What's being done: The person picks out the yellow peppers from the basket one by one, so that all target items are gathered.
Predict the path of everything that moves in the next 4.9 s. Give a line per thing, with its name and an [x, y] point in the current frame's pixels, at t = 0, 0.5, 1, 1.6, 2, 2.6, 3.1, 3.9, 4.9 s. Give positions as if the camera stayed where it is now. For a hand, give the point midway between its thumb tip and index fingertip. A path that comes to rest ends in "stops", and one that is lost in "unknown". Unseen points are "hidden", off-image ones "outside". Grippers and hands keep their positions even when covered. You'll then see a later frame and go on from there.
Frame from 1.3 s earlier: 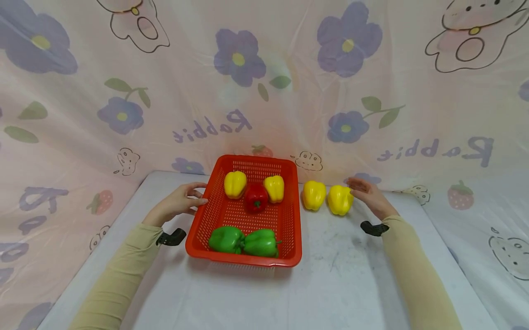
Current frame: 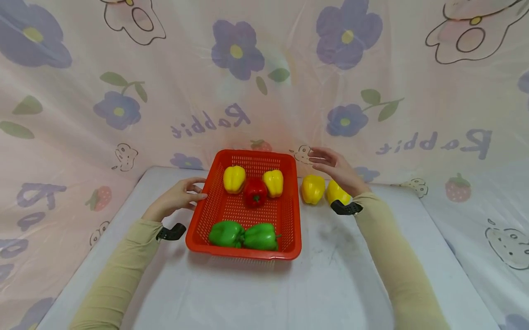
right hand: [315, 157] [295, 160] [283, 161] [275, 164] [273, 165] [272, 164] [269, 165] [266, 175] [266, 179]

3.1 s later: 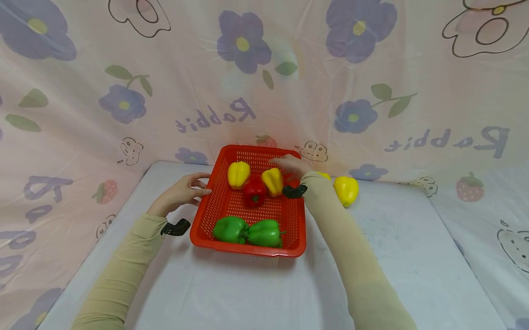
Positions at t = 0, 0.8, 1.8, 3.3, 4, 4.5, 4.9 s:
yellow bell pepper: [273, 182] [270, 184] [271, 184] [271, 179] [278, 170] [293, 167] [306, 171]
right hand: [274, 162] [271, 171] [271, 175] [270, 172] [283, 161] [300, 156] [315, 161]

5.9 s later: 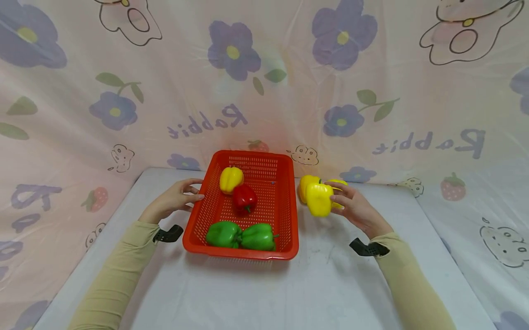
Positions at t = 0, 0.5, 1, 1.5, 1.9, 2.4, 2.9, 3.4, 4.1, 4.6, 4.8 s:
yellow bell pepper: [320, 199] [317, 218] [314, 218] [314, 219] [314, 218] stops
right hand: [329, 190] [326, 208] [322, 210] [324, 211] [326, 215] [327, 213] [334, 190] [310, 169] [274, 164] [255, 163] [251, 164]

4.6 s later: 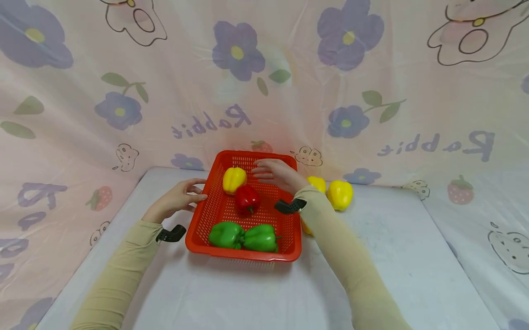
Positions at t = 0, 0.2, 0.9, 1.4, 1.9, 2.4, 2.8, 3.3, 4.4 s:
right hand: [258, 163] [254, 164] [252, 172] [252, 176] [250, 176] [251, 173] [247, 173] [243, 175] [237, 176]

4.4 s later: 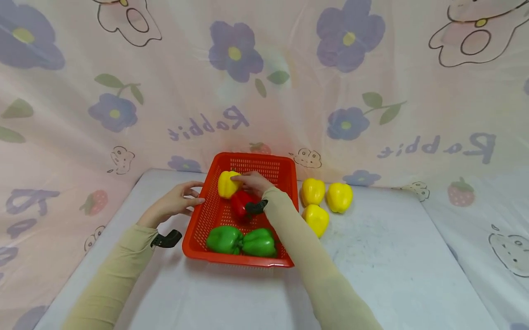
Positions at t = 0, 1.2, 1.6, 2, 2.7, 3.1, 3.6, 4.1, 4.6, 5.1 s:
yellow bell pepper: [228, 184] [240, 171] [241, 172] [249, 171] [268, 168] [288, 168] [312, 172] [334, 174] [346, 186] [357, 197]
right hand: [235, 179] [246, 164] [247, 165] [255, 164] [275, 158] [297, 157] [323, 161] [345, 163] [358, 175] [369, 188]

